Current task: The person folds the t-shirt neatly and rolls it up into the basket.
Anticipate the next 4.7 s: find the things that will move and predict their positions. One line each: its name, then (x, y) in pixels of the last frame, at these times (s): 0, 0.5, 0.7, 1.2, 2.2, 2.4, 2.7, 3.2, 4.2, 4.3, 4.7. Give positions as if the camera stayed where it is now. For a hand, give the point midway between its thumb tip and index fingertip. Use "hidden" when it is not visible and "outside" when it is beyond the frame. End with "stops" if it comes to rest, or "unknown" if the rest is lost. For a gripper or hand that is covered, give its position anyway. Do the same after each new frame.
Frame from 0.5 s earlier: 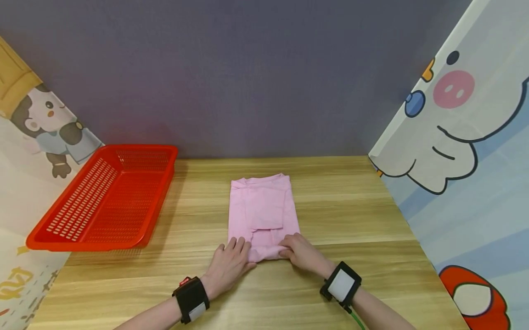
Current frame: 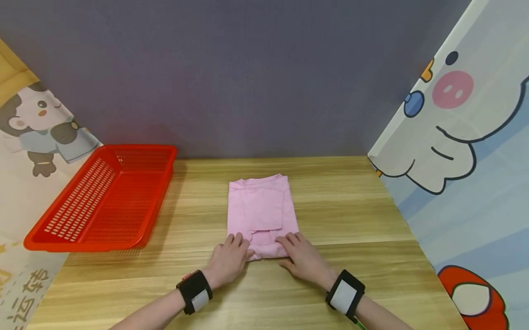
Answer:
left hand: (250, 253) (252, 254) (252, 257) (249, 255) (249, 253) (248, 250) (248, 248) (250, 248) (248, 244) stops
right hand: (279, 253) (279, 254) (279, 255) (279, 252) (281, 250) (280, 249) (280, 248) (281, 247) (277, 245) (277, 244) (278, 240)

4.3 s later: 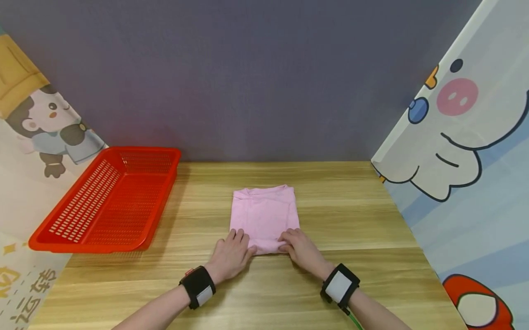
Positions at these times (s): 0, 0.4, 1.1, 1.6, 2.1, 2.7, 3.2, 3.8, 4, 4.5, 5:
left hand: (251, 248) (253, 246) (251, 241) (253, 242) (251, 240) (253, 238) (252, 234) (252, 235) (251, 233) stops
right hand: (280, 249) (281, 245) (281, 244) (282, 241) (280, 239) (279, 238) (277, 236) (278, 234) stops

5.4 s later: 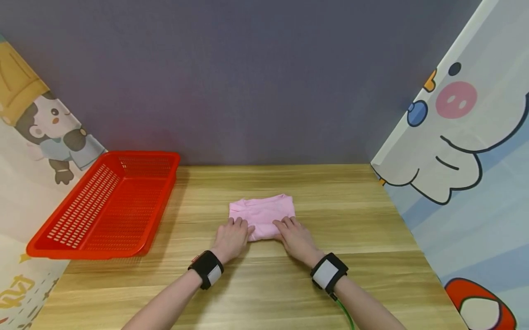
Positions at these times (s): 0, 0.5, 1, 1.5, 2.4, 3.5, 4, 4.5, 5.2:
pink t-shirt: (262, 217) (262, 217) (261, 218) (261, 219) (263, 222) (262, 229) stops

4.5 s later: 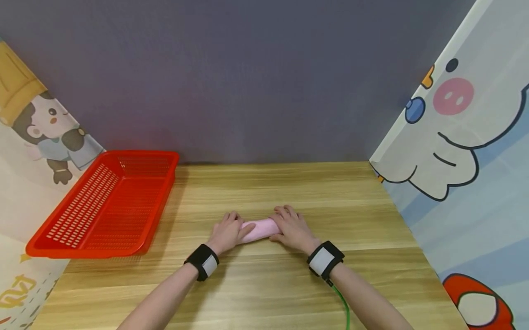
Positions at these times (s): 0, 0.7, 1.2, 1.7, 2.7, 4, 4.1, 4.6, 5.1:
pink t-shirt: (260, 229) (260, 229) (259, 227) (260, 227) (261, 228) (223, 210) (213, 204) (170, 187) (141, 182)
left hand: (250, 230) (252, 236) (251, 234) (249, 235) (255, 240) (223, 216) (214, 206) (169, 184) (136, 179)
right hand: (271, 230) (272, 231) (270, 229) (270, 230) (284, 214) (236, 186) (226, 180) (181, 164) (171, 180)

